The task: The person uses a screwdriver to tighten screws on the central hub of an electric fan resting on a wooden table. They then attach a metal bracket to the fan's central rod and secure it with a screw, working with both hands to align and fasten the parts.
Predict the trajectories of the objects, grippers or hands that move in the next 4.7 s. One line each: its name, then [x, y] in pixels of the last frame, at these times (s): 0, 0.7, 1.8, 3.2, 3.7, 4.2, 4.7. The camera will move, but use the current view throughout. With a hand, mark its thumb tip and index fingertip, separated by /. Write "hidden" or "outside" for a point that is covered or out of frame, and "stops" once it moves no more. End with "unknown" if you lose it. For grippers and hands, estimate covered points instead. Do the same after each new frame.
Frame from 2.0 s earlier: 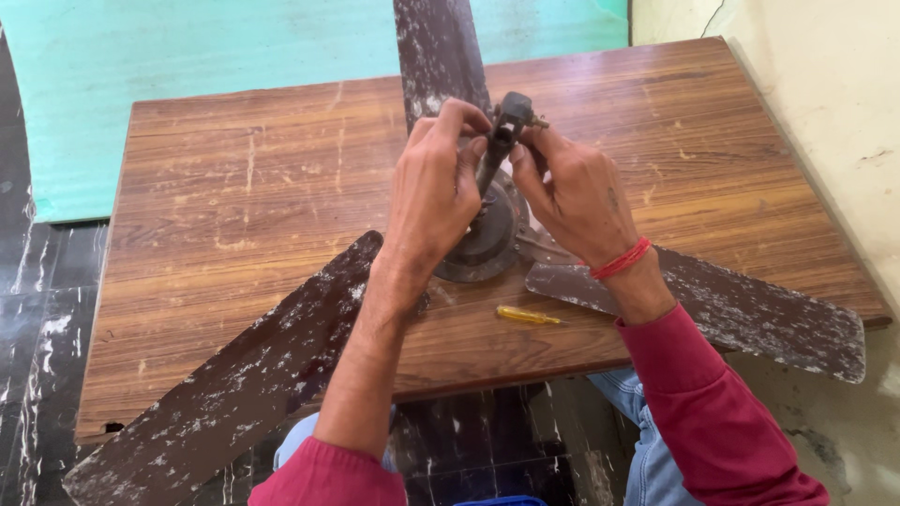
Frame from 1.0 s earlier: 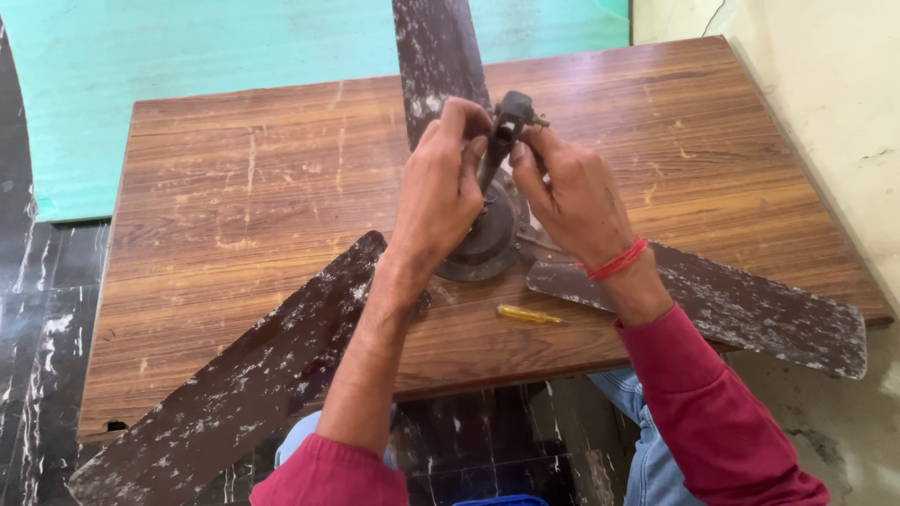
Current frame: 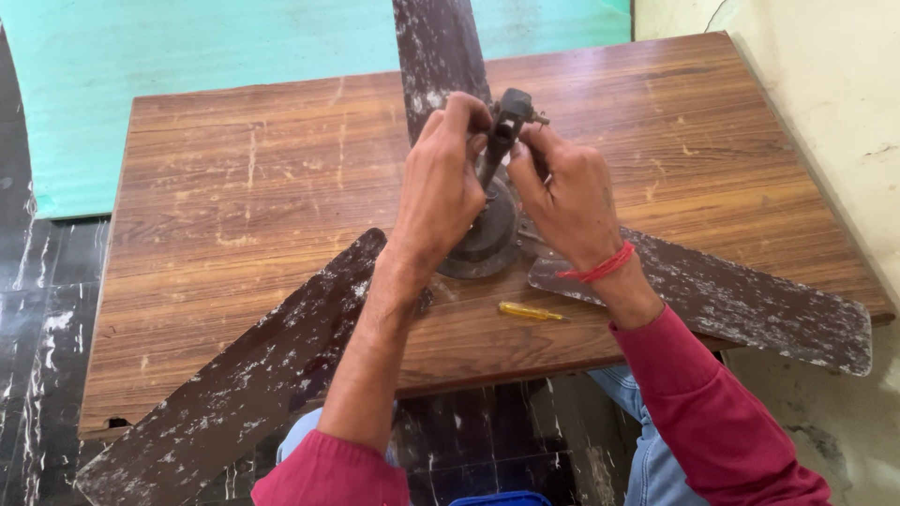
small yellow screwdriver: [529, 311] [529, 311] [529, 311] [529, 311] [529, 311] [520, 322] [525, 256]
left hand: [472, 141]/[480, 126] [477, 134]/[482, 123] [481, 136]/[486, 127] [476, 137]/[485, 128] [484, 173]/[487, 162] [477, 228]/[462, 179] [472, 231]/[456, 184]
right hand: [519, 144]/[508, 139] [511, 148]/[519, 144] [515, 147]/[516, 140] [521, 143]/[509, 149] [516, 255]/[531, 259] [521, 332]/[516, 306] [524, 282]/[527, 266]

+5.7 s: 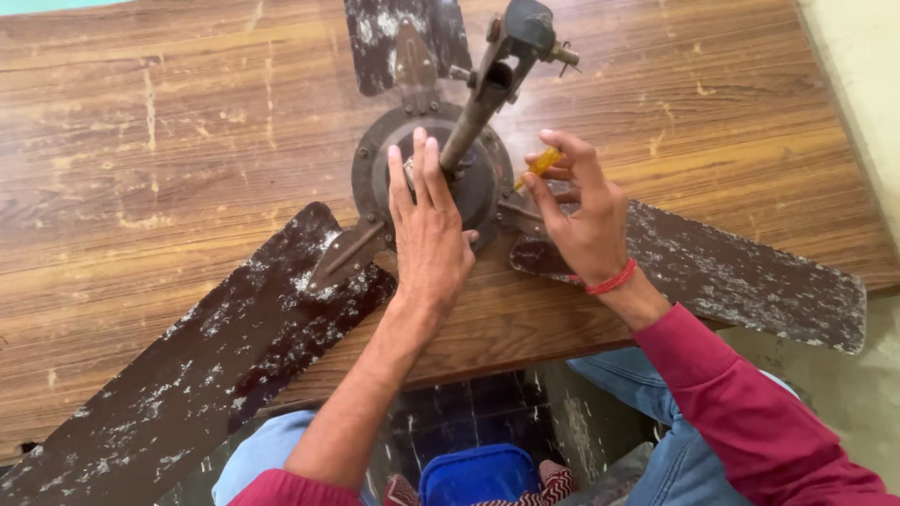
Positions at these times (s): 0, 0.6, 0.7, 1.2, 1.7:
right hand: [528, 177]/[545, 133] [524, 178]/[538, 137] [523, 180]/[538, 137] [522, 177]/[533, 137] [529, 178]/[530, 159]

